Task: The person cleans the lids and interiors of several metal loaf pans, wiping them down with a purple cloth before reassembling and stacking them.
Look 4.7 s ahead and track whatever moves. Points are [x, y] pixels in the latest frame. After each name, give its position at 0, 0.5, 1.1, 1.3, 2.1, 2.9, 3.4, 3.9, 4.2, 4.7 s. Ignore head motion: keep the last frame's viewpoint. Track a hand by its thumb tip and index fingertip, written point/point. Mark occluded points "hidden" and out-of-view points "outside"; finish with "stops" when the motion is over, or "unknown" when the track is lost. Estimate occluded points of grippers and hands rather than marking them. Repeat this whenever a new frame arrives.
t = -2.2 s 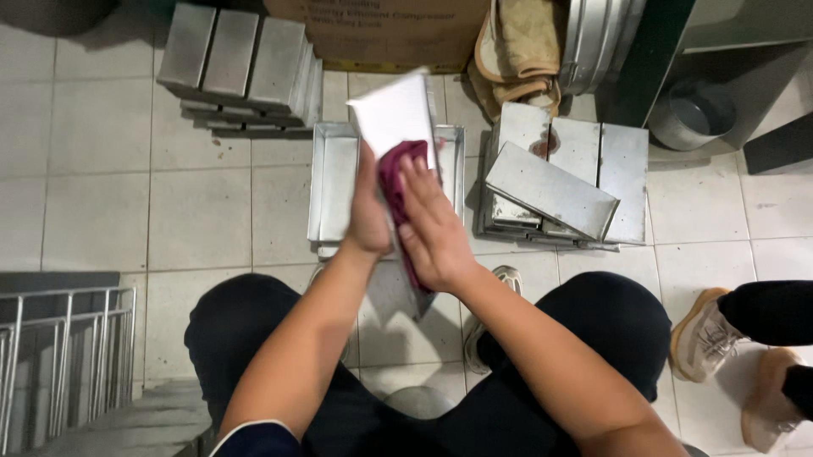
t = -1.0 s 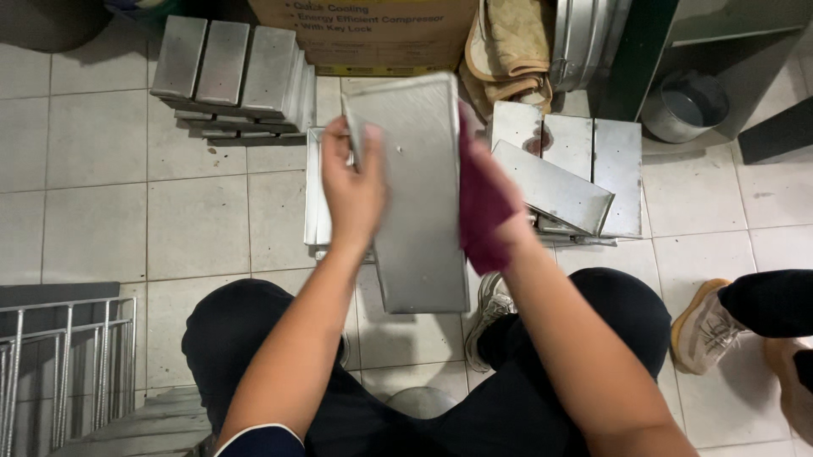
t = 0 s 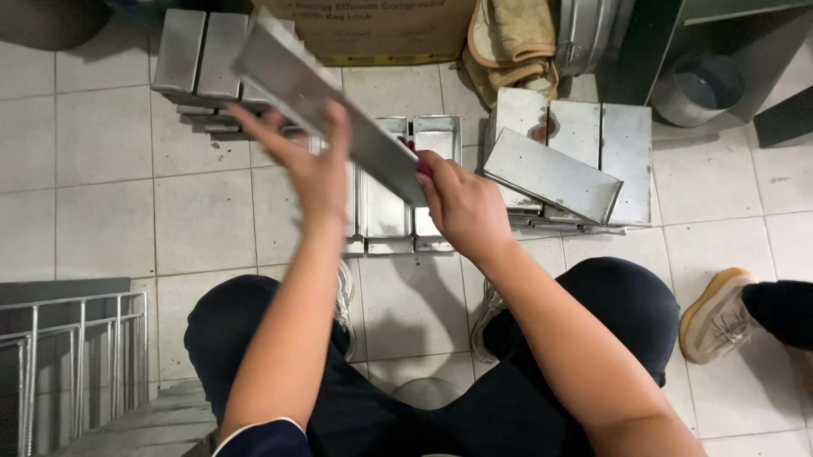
purple cloth: [418, 163] [449, 172] [469, 138] [460, 143] [481, 113] [398, 163] [490, 103] [507, 122] [527, 116] [532, 145]
flat metal pan lid: [337, 114] [313, 138] [322, 135] [329, 135] [355, 144] [407, 182] [437, 217] [442, 224] [448, 191] [480, 83]
left hand: [348, 113]/[238, 111] [329, 118]/[300, 112] [341, 115]/[316, 108] [355, 122]/[321, 103] [346, 137]/[387, 114] [384, 139]/[448, 146] [449, 198]/[452, 185] [455, 223]/[482, 212] [431, 182]/[453, 177] [387, 227]/[320, 166]
right hand: [420, 185]/[421, 167] [501, 142]/[460, 135] [489, 138]/[474, 127] [485, 128]/[478, 113] [530, 102]/[506, 81] [411, 201]/[406, 158] [490, 135]/[486, 103] [542, 114]/[516, 97] [553, 96]/[542, 99] [579, 121]/[555, 116]

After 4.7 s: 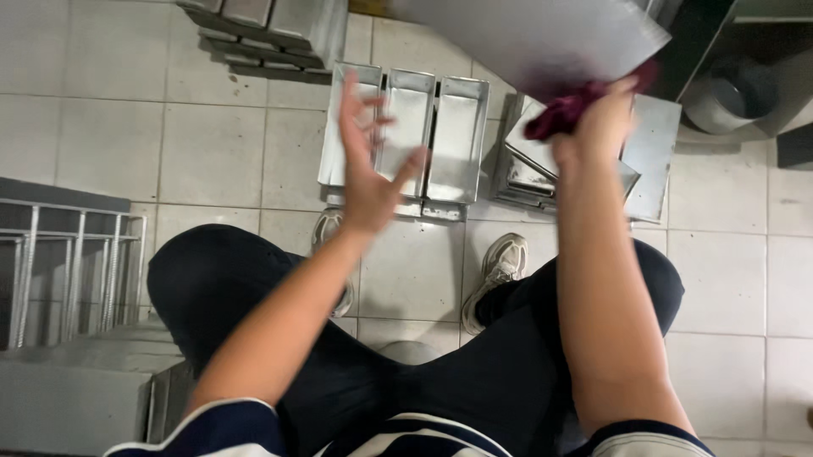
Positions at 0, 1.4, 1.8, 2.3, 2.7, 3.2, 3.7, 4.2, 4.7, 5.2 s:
purple cloth: [574, 107] [525, 156] [518, 147] [446, 191] [449, 203] [416, 210] [461, 216] [470, 200] stops
flat metal pan lid: [533, 32] [398, 166] [417, 139] [404, 143] [327, 178] [329, 229] [330, 236] [330, 230] [339, 215] [350, 154]
left hand: [425, 153]/[363, 85] [417, 230]/[463, 183] [439, 207]/[444, 135] [435, 297]/[360, 194] [331, 234]/[298, 252] [325, 279]/[302, 298] [324, 298]/[303, 314] [323, 285]/[298, 306] [328, 267]/[307, 284] [319, 202]/[319, 223]
right hand: [630, 86]/[604, 79] [522, 143]/[537, 153] [517, 106]/[516, 116] [431, 164]/[429, 168] [423, 190]/[438, 171] [417, 222]/[412, 201] [424, 209]/[419, 206] [427, 188]/[424, 187] [430, 192]/[428, 190] [429, 199]/[423, 197]

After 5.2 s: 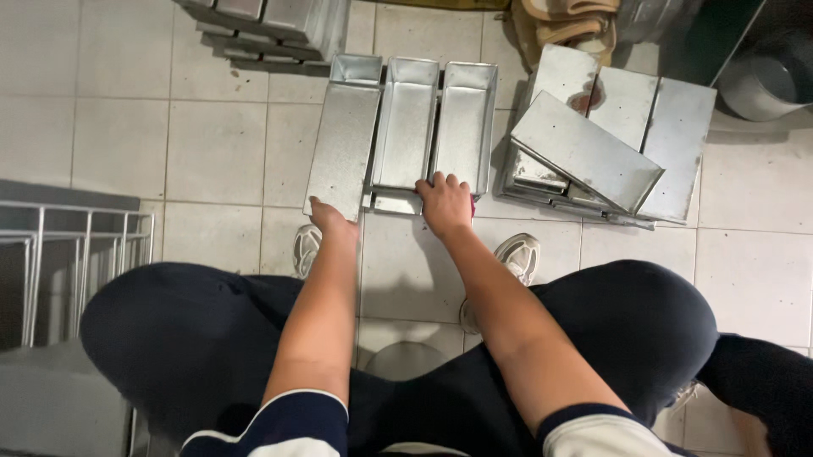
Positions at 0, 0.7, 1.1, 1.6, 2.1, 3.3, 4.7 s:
purple cloth: [473, 203] [428, 207] [545, 71] [640, 98] [699, 56] [568, 20] outside
flat metal pan lid: [343, 150] [356, 120] stops
flat metal pan lid: [587, 152] [587, 152] [587, 152] [582, 155] [578, 157] [578, 28] [505, 41]
left hand: [312, 200]/[315, 221] [311, 182]/[303, 200] [424, 133]/[423, 121] [529, 137]/[518, 128] [538, 138]/[516, 132] [503, 124]/[509, 60] [441, 106]/[450, 74]
right hand: [426, 196]/[421, 194] [422, 202]/[422, 182] [570, 54]/[552, 62] [696, 48]/[673, 51] [775, 16]/[782, 14] [540, 76]/[549, 51] [522, 48]/[518, 44]

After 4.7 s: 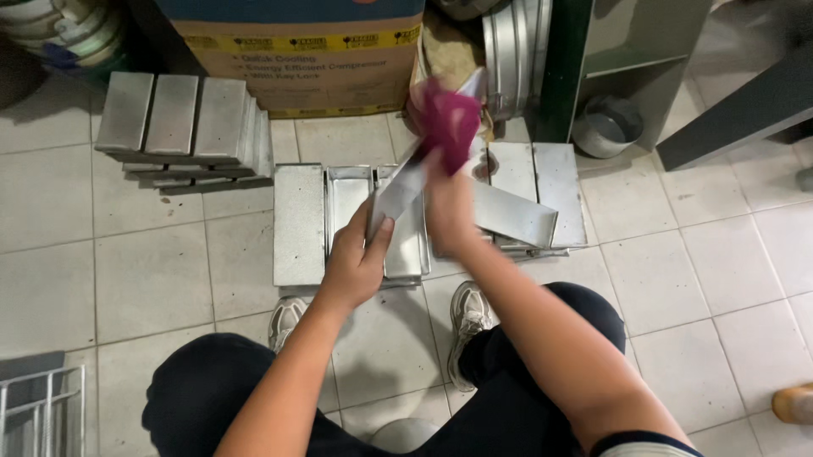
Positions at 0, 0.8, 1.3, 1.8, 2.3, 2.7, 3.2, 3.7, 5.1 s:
purple cloth: [446, 121] [474, 101] [479, 136] [446, 126] [377, 164] [367, 190] [446, 127] [411, 149] [417, 178]
flat metal pan lid: [422, 165] [417, 170] [421, 136] [392, 197] [382, 215] [380, 234] [382, 169] [382, 189] [371, 230]
left hand: [386, 218]/[386, 191] [384, 218]/[385, 190] [376, 222]/[368, 194] [391, 205]/[373, 180] [375, 211]/[369, 190] [370, 225]/[373, 200] [375, 210]/[376, 181] [376, 215]/[379, 190] [369, 200]/[353, 172]
right hand: [433, 161]/[429, 155] [461, 129]/[461, 111] [474, 131]/[461, 141] [442, 147]/[437, 135] [390, 193]/[384, 173] [377, 220]/[354, 188] [454, 148]/[440, 150] [426, 160]/[414, 142] [424, 172]/[412, 161]

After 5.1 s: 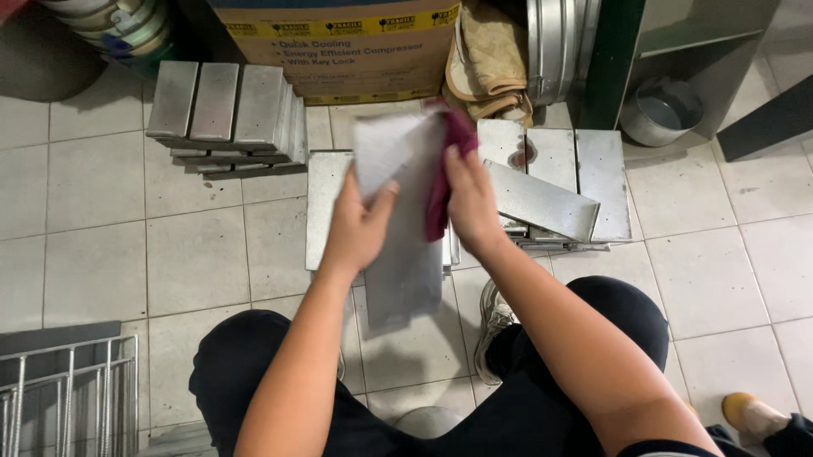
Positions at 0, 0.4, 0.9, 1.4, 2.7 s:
purple cloth: [448, 165] [403, 187] [394, 201] [390, 219] [430, 161]
flat metal pan lid: [400, 218] [308, 155] [289, 148] [365, 199] [384, 230]
left hand: [399, 187]/[384, 158] [285, 141]/[246, 133] [314, 143]/[226, 150] [344, 168]/[400, 165] [365, 175]/[420, 180]
right hand: [456, 159]/[444, 148] [409, 212]/[410, 226] [403, 236]/[398, 222] [409, 214]/[407, 199] [421, 211]/[401, 169]

